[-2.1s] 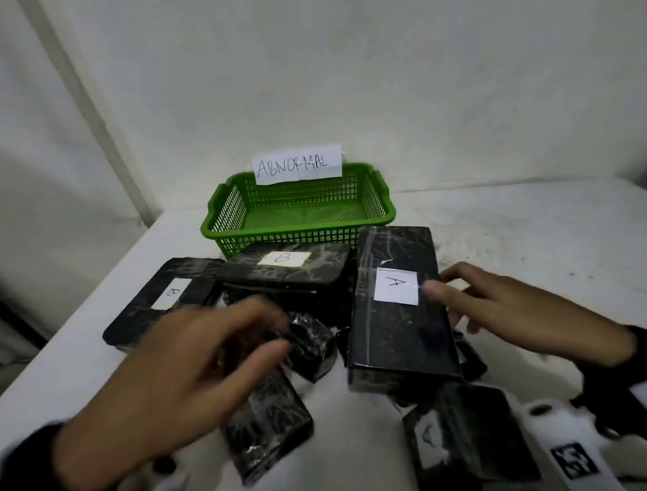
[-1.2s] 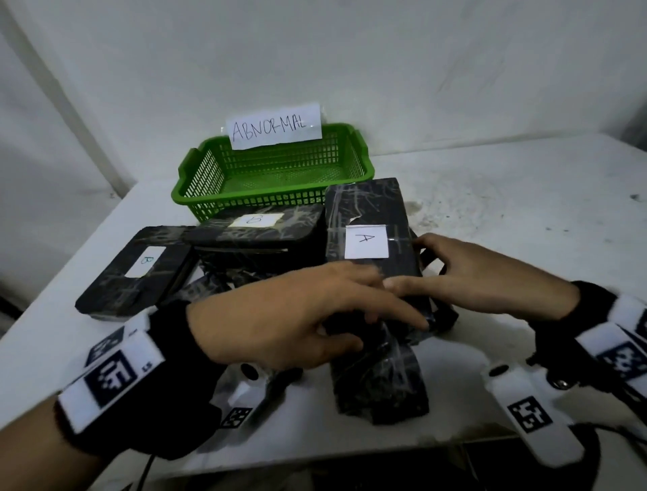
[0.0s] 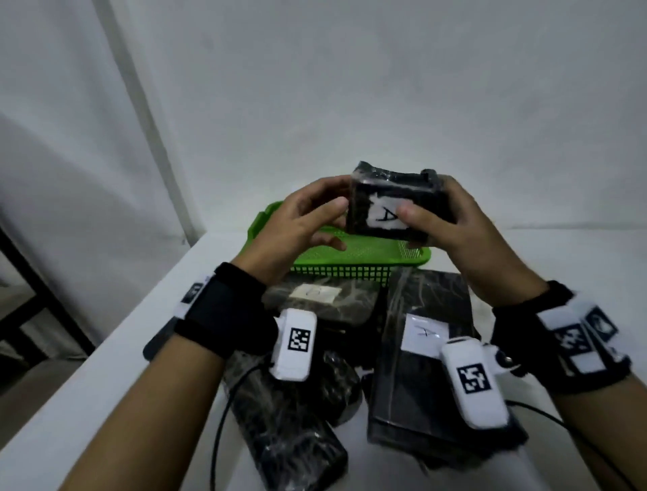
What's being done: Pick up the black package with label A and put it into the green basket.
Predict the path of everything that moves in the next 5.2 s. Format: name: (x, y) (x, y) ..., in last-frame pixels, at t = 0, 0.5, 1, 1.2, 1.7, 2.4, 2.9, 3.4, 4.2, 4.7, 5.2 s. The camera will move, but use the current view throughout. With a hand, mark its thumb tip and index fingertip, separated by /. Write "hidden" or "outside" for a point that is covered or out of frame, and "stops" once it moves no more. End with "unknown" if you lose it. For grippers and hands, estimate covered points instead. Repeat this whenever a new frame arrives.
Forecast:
small black package labeled A: (396, 205) (357, 199) (367, 195) (347, 208) (364, 211) (364, 205) (350, 193) (347, 200) (346, 209) (346, 194) (352, 192)
left hand: (349, 202)/(355, 183) (341, 204)/(332, 183) (331, 198)/(346, 189) (313, 182)/(319, 188) (345, 216)/(337, 186) (340, 215)/(334, 192) (328, 181)/(329, 177) (330, 206)/(322, 175) (324, 199)/(324, 180) (332, 208)/(329, 172) (328, 187)/(333, 191)
right hand: (397, 209)/(402, 189) (360, 203)/(364, 188) (364, 194)/(378, 179) (345, 215)/(356, 168) (359, 214)/(363, 184) (359, 206)/(369, 184) (347, 216)/(373, 172) (353, 201)/(372, 168) (348, 213)/(364, 202) (352, 205)/(378, 155) (347, 236)/(376, 150)

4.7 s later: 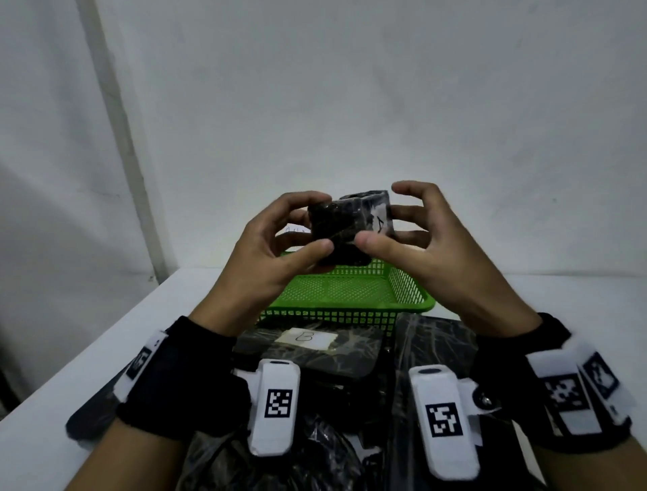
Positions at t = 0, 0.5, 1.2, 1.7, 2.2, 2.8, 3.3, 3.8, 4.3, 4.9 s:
small black package labeled A: (350, 228) (356, 226) (364, 239) (357, 231) (374, 235) (389, 239) (360, 217) (365, 238) (372, 240) (323, 203)
left hand: (332, 244)/(330, 201) (330, 217)/(332, 224) (342, 223)/(341, 220) (312, 204)/(345, 213) (345, 248)/(344, 196) (357, 251)/(358, 208) (335, 238)/(338, 194) (354, 266)/(334, 189) (365, 265)/(351, 198) (305, 195)/(321, 189)
right hand: (362, 238)/(385, 186) (352, 277)/(385, 179) (357, 257)/(368, 193) (354, 257)/(377, 177) (375, 231)/(381, 192) (384, 219)/(399, 224) (376, 248)/(375, 169) (371, 232)/(376, 183) (369, 218)/(361, 215) (328, 247)/(320, 173)

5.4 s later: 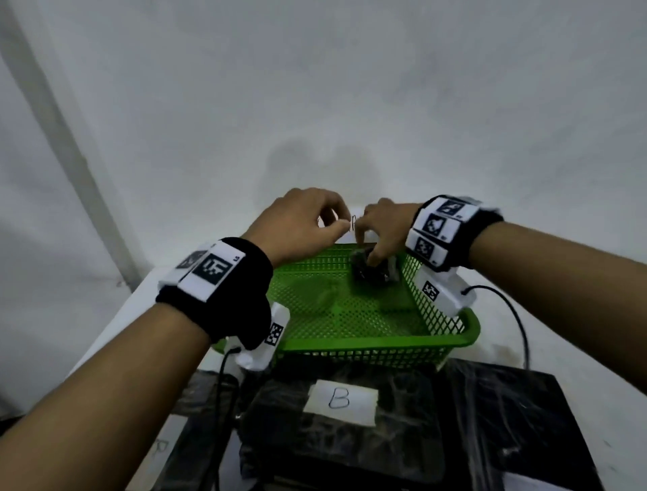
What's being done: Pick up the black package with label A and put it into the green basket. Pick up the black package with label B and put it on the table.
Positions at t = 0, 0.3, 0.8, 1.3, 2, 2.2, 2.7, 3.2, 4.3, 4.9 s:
small black package labeled A: (374, 266) (383, 284) (389, 267) (395, 273) (414, 295) stops
thick black package with black B label: (344, 420) (344, 420) (344, 420) (344, 420) (344, 420) (344, 420) (336, 417) (333, 264) (409, 265) (410, 272)
left hand: (351, 219)/(352, 221) (341, 214)/(340, 224) (331, 213)/(332, 220) (300, 235)/(291, 244) (270, 205)/(269, 219) (232, 276)/(233, 286) (254, 363)/(251, 389) (231, 310)/(211, 283) (373, 274)/(345, 232) (361, 289)/(342, 253)
right hand: (370, 264)/(359, 239) (380, 297)/(372, 263) (402, 269)/(373, 247) (393, 276)/(392, 255) (318, 291)/(324, 271) (276, 394)/(285, 329) outside/(314, 397) (387, 241)/(416, 166) (444, 286)/(454, 227) (452, 269)/(471, 251)

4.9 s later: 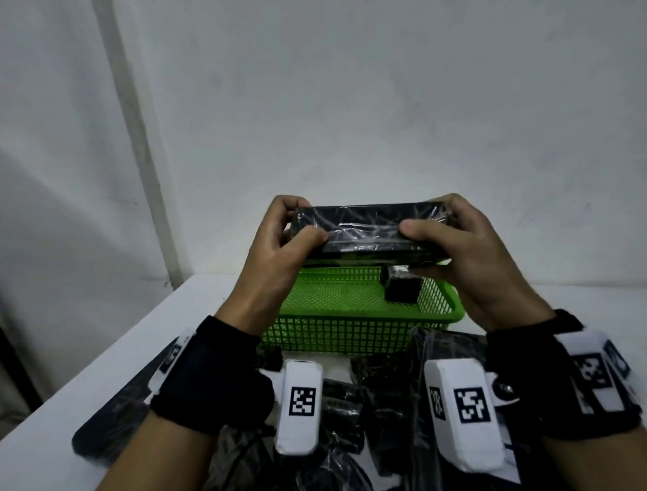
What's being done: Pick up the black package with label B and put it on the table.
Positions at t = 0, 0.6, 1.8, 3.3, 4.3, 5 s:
thick black package with black B label: (370, 234) (373, 239) (374, 229) (388, 230) (395, 211) (365, 230)
left hand: (326, 234)/(317, 213) (323, 238)/(304, 202) (308, 222)/(312, 208) (321, 202)/(342, 197) (372, 281)/(353, 198) (337, 200)/(344, 205)
right hand: (395, 223)/(413, 215) (398, 234)/(415, 200) (406, 250)/(419, 197) (382, 244)/(402, 175) (391, 230)/(406, 170) (375, 250)/(382, 183)

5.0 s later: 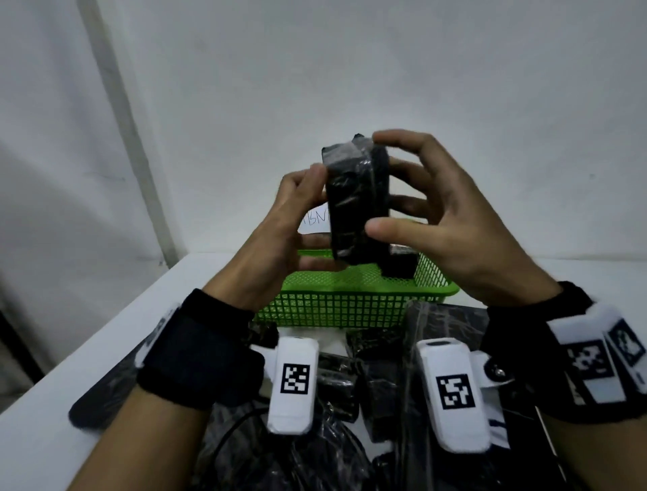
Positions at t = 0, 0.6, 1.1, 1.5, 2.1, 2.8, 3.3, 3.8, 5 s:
thick black package with black B label: (357, 199) (390, 199) (373, 195) (363, 182) (345, 201) (524, 179) (506, 255) (484, 267) (484, 267)
flat black package with green B label: (111, 395) (111, 395) (111, 395) (111, 395) (111, 395) hidden hidden hidden outside
left hand: (328, 167)/(337, 175) (340, 181)/(345, 149) (367, 231)/(345, 160) (300, 161)/(296, 155) (321, 188)/(290, 166) (491, 174)/(476, 154) (521, 213)/(509, 224) (468, 192)/(456, 208) (82, 287)/(64, 270)
right hand: (368, 220)/(376, 149) (381, 240)/(401, 139) (382, 191)/(380, 131) (403, 187)/(392, 126) (379, 225)/(377, 185) (525, 225)/(523, 171) (515, 292)/(497, 263) (492, 230)/(484, 213) (120, 291)/(149, 265)

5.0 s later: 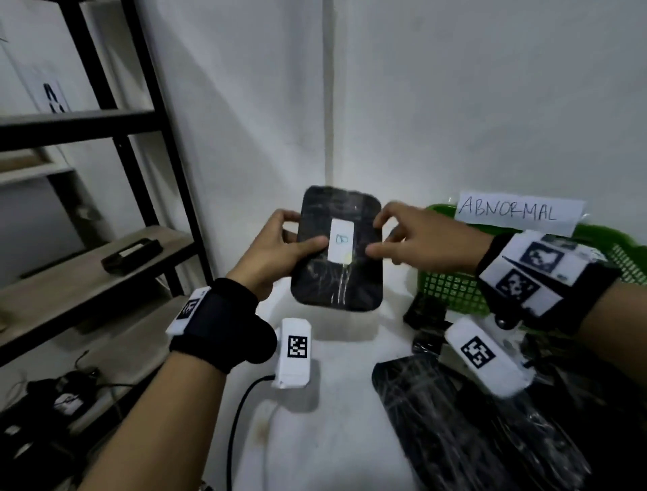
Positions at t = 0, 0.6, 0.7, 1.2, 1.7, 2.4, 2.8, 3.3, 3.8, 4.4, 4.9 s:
flat black package with green B label: (339, 248) outside outside outside outside outside outside outside outside outside outside
left hand: (324, 239)/(307, 223) (598, 168)/(581, 143) (631, 184)/(617, 164) (636, 233)/(604, 193) (601, 158)/(632, 181) (646, 200)/(635, 175) (640, 222)/(594, 164) outside/(632, 159) outside (622, 236)/(599, 161) (629, 208)/(623, 171)
right hand: (361, 249)/(372, 232) outside outside outside outside outside outside outside outside outside outside

